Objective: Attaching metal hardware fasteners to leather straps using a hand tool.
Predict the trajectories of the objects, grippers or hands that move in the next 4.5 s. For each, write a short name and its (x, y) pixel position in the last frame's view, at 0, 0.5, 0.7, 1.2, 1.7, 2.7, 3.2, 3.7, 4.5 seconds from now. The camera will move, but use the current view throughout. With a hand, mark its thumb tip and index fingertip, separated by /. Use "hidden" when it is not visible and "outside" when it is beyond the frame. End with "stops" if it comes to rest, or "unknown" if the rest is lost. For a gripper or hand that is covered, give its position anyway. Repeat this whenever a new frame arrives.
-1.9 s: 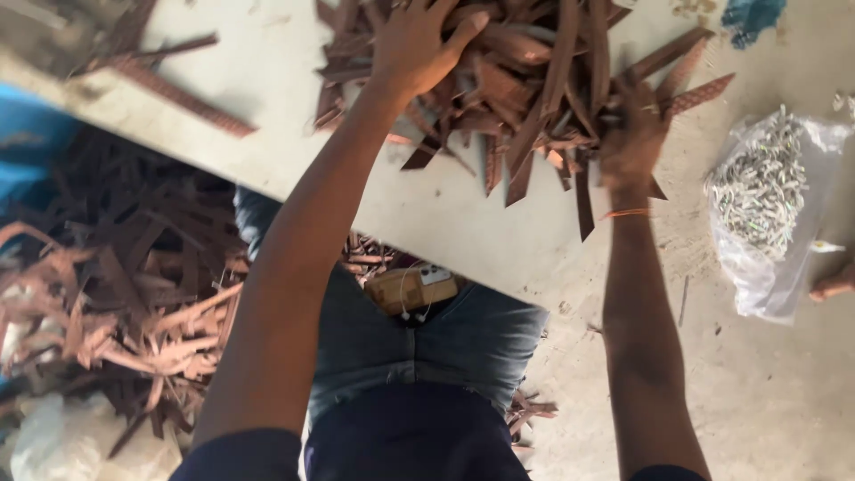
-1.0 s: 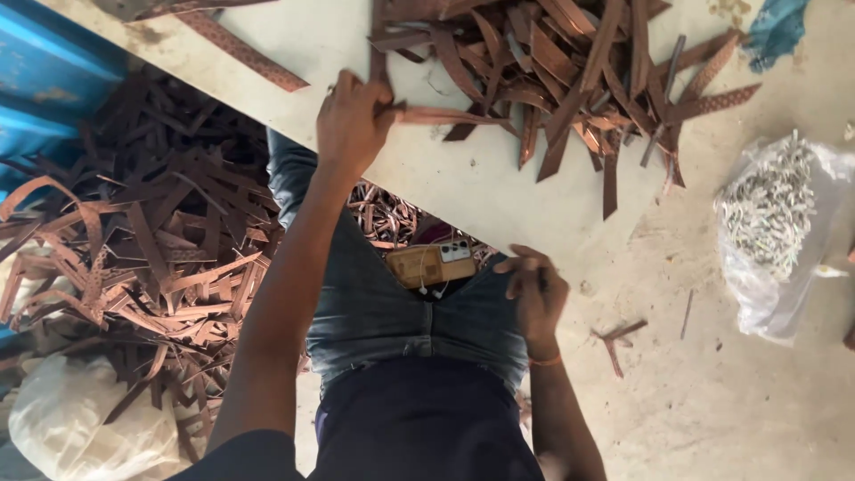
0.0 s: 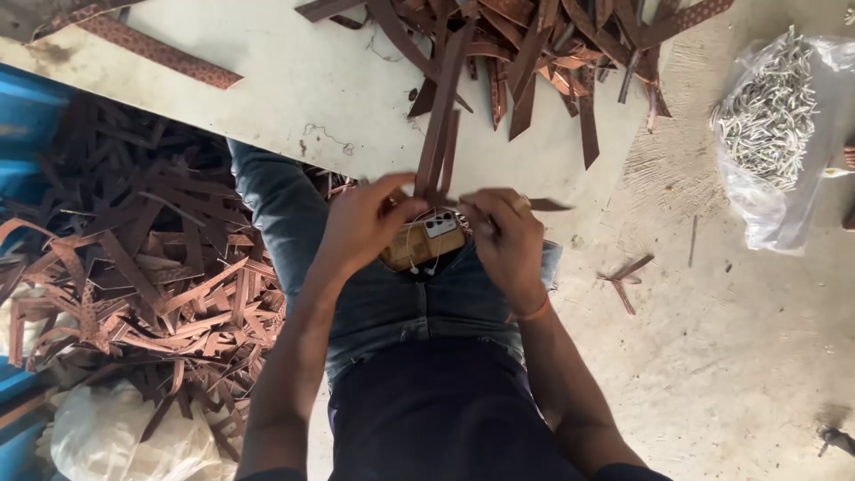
brown V-shaped leather strap: (434, 154) (439, 133) (436, 131) (445, 124) (443, 128) (447, 141) (447, 144) stops
small metal snips with red handle: (468, 214) (470, 184) (471, 174) (483, 163) (481, 171) (476, 187) (452, 181) stops
left hand: (424, 207)/(417, 172) (427, 173)/(412, 168) (422, 165)/(408, 151) (432, 180)/(434, 163) (434, 184)/(432, 163) (434, 172)/(433, 172) (436, 182)/(432, 174) (435, 179)/(430, 173) (441, 185)/(438, 180)
right hand: (468, 209)/(465, 199) (458, 187)/(470, 172) (460, 182)/(471, 167) (458, 161)/(466, 157) (438, 175)/(443, 167) (460, 184)/(468, 164) (457, 185)/(459, 174) (460, 179)/(459, 173) (453, 177)/(458, 169)

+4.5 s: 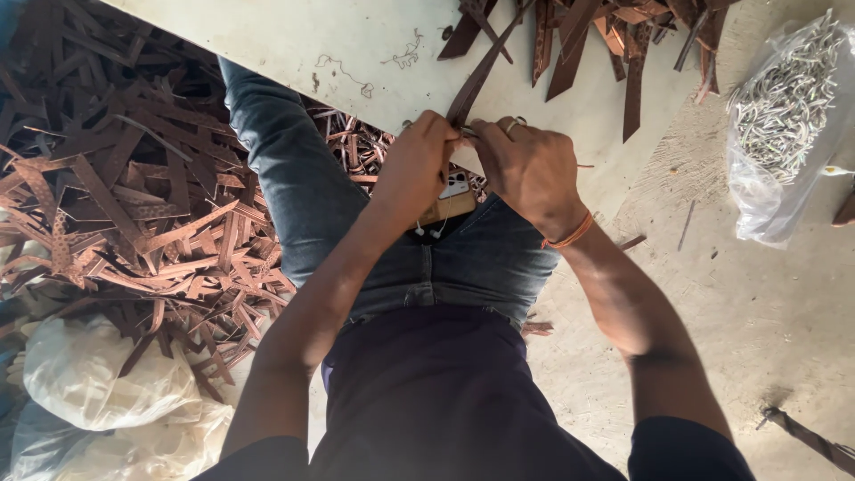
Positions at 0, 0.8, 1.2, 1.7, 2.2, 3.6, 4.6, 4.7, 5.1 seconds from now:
left hand: (453, 145)/(452, 139) (448, 135)/(443, 132) (442, 132)/(437, 132) (439, 153)/(440, 134) (437, 133)/(435, 133) (429, 137)/(427, 134) (415, 124)/(420, 131) stops

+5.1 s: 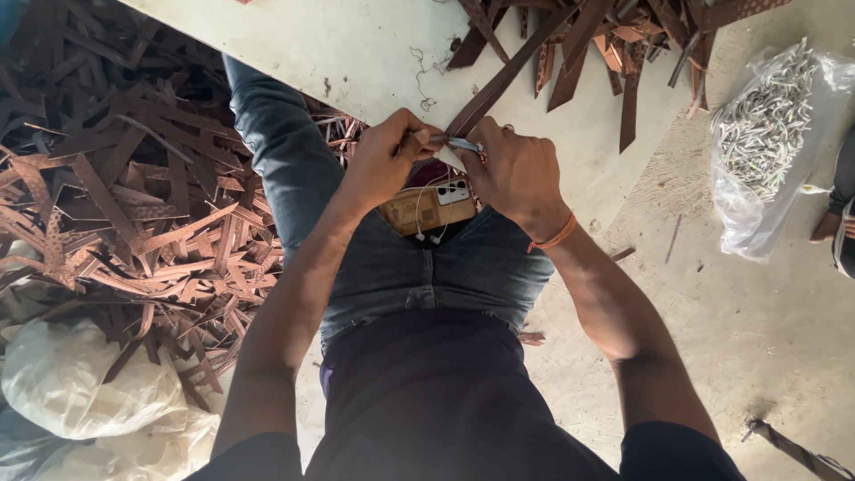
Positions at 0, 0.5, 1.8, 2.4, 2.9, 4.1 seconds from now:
brown V-shaped leather strap: (472, 114) (471, 110) (471, 150) (158, 259) hidden hidden
small metal snips with red handle: (465, 144) (466, 142) (466, 196) (489, 179) (507, 164) (480, 168)
left hand: (423, 131)/(427, 136) (420, 131)/(426, 137) (383, 162)/(395, 164) (376, 179)/(371, 163) outside (450, 132)/(454, 123)
right hand: (460, 151)/(480, 140) (459, 147)/(480, 137) (449, 199)/(464, 189) (351, 233)/(341, 181) (485, 151)/(483, 141) (479, 167)/(483, 138)

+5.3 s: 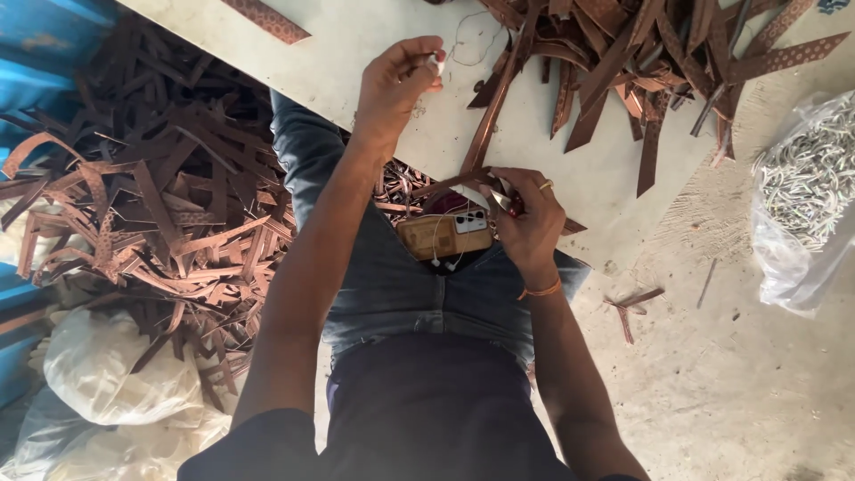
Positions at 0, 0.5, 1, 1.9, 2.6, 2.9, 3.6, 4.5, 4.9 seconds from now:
brown V-shaped leather strap: (481, 144) (477, 153) (475, 153) (480, 137) (498, 143) (503, 147) (497, 153) stops
small metal snips with red handle: (501, 199) (497, 201) (500, 191) (538, 179) (528, 196) (547, 204) (507, 190) stops
left hand: (432, 68)/(439, 43) outside/(248, 1) (218, 29)/(216, 30) (483, 192)/(478, 182) (489, 185)/(489, 171) (483, 180)/(483, 176) (483, 183)/(481, 179) (477, 183)/(477, 179) (482, 204)/(483, 188)
right hand: (483, 188)/(495, 170) (479, 192)/(492, 178) (483, 184)/(493, 171) (523, 167)/(523, 163) (505, 189)/(514, 174) (512, 196)/(538, 170) (507, 193)/(512, 187) stops

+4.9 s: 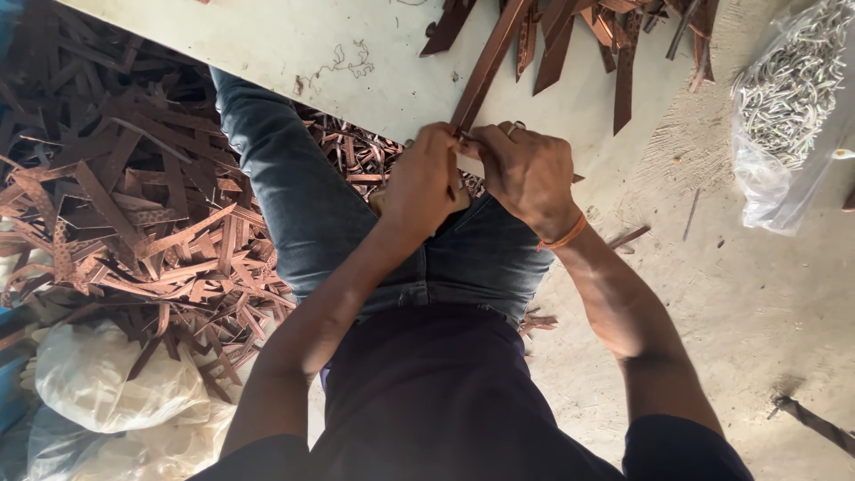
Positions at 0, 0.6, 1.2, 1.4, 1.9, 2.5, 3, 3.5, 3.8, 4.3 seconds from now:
left hand: (453, 160)/(452, 142) (450, 155)/(443, 133) (439, 149)/(439, 138) (434, 141)/(434, 135) (439, 136)/(442, 132) (438, 136)/(440, 133) (446, 126)/(447, 121) (447, 134)/(435, 133) (442, 144)/(432, 141) (447, 150)/(437, 142)

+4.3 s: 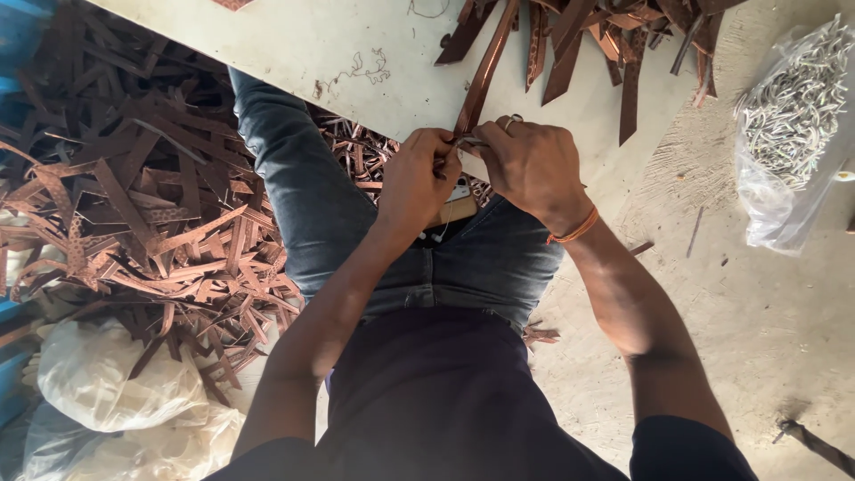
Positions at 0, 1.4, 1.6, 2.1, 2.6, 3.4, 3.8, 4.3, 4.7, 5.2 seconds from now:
brown V-shaped leather strap: (470, 111) (472, 114) (469, 114) (468, 111) (467, 110) (469, 114) (450, 126) (480, 107) (117, 252) hidden
small metal snips with red handle: (474, 142) (479, 147) (470, 146) (472, 145) (470, 141) (488, 159) (470, 170) (477, 175) (425, 137) hidden
left hand: (455, 157)/(446, 149) (443, 152)/(435, 144) (443, 149)/(433, 145) (442, 145)/(435, 134) (441, 153)/(435, 146) (442, 145)/(433, 143) (408, 166)/(410, 161) (344, 160)/(340, 159) (381, 150)/(378, 134) (385, 153)/(381, 148)
right hand: (477, 143)/(484, 138) (473, 151)/(486, 141) (468, 150)/(482, 144) (474, 150)/(480, 140) (469, 148)/(480, 141) (469, 154)/(479, 134) (453, 180)/(466, 157) (448, 178)/(449, 152) (405, 145)/(401, 109) outside

